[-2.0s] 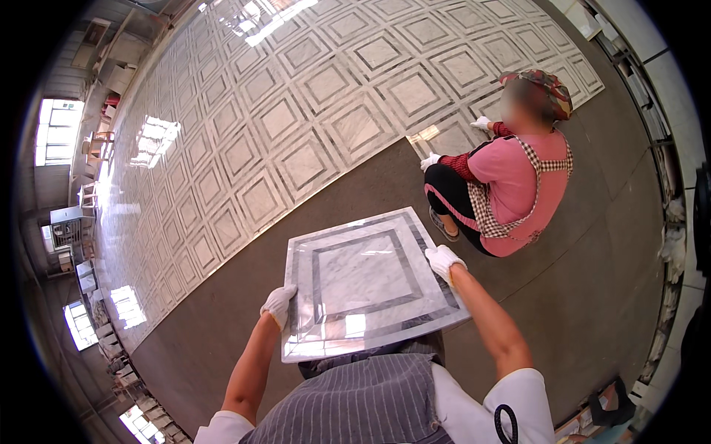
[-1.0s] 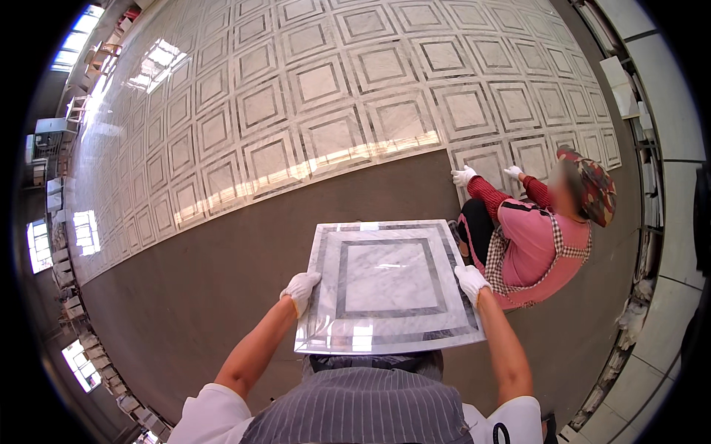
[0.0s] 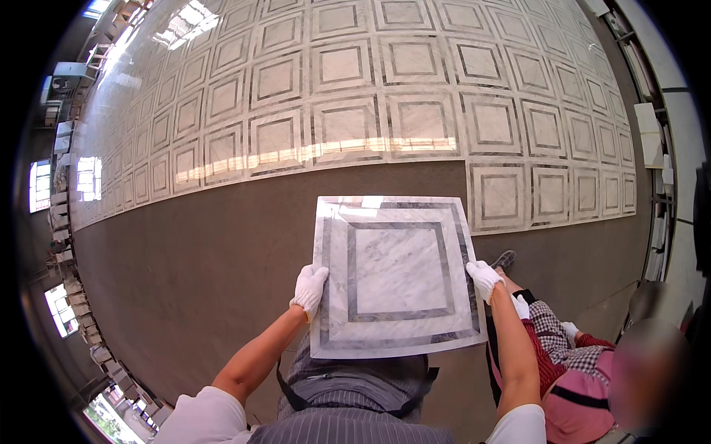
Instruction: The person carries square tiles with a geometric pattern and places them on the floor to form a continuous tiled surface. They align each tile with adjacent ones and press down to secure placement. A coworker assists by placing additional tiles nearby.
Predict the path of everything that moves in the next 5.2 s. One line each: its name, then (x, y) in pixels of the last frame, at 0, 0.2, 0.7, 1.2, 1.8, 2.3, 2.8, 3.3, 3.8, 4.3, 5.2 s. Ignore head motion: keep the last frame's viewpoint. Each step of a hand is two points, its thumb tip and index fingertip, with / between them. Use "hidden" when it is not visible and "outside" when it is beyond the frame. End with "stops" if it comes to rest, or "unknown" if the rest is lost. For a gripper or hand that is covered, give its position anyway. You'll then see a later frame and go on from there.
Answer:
square white marble tile with gray concentric borders: (398, 270) (418, 247) (434, 212) (435, 192) (434, 193) (434, 193) (436, 189) (436, 191) (437, 188) (438, 193) (432, 190)
left hand: (325, 269)/(328, 270) (357, 252)/(355, 252) (397, 215)/(393, 217) (403, 192)/(400, 194) (403, 193)/(397, 197) (403, 193)/(392, 192) (407, 190)/(394, 187) (410, 193)/(396, 190) (408, 192)/(396, 188) (410, 196)/(398, 192) (396, 207)/(391, 206)
right hand: (467, 262)/(467, 266) (475, 240)/(474, 241) (471, 208)/(475, 209) (466, 189)/(470, 190) (471, 222)/(473, 224) (455, 225)/(453, 233) (460, 221)/(457, 227) (463, 224)/(462, 230) (457, 174)/(463, 165) (460, 175)/(463, 167) (461, 225)/(462, 228)

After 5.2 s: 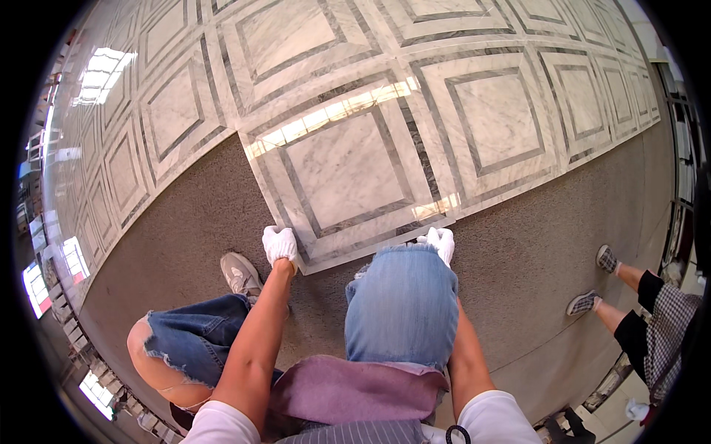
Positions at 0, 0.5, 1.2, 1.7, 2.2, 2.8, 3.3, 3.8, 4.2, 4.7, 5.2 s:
square white marble tile with gray concentric borders: (343, 172) (348, 170) (344, 168) (339, 168) (343, 159) (349, 148) (328, 163) (342, 171) (342, 171) (351, 173) (354, 169)
left hand: (284, 231)/(278, 229) (287, 225)/(281, 224) (319, 255)/(336, 265) (327, 265)/(336, 263) (317, 255)/(332, 258) (310, 249)/(323, 253) (317, 259)/(332, 261) (329, 266)/(341, 268) (334, 270)/(343, 270) (336, 268)/(345, 268) (339, 263)/(346, 264)
right hand: (430, 228)/(433, 232) (435, 223)/(436, 226) (423, 227)/(421, 240) (425, 217)/(422, 230) (421, 210)/(417, 221) (432, 205)/(426, 217) (419, 214)/(412, 227) (429, 225)/(423, 235) (429, 227)/(425, 236) (434, 233)/(427, 245) (429, 230)/(424, 240)

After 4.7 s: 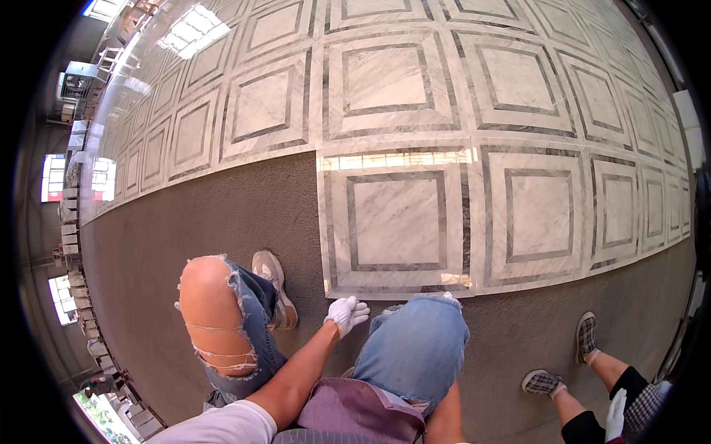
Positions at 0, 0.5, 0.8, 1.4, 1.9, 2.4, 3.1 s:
left hand: (353, 296)/(359, 300) (357, 293)/(362, 296) (346, 286)/(352, 290) (351, 295)/(356, 299) (353, 301)/(359, 306) (352, 302)/(358, 308) (256, 130)/(258, 103)

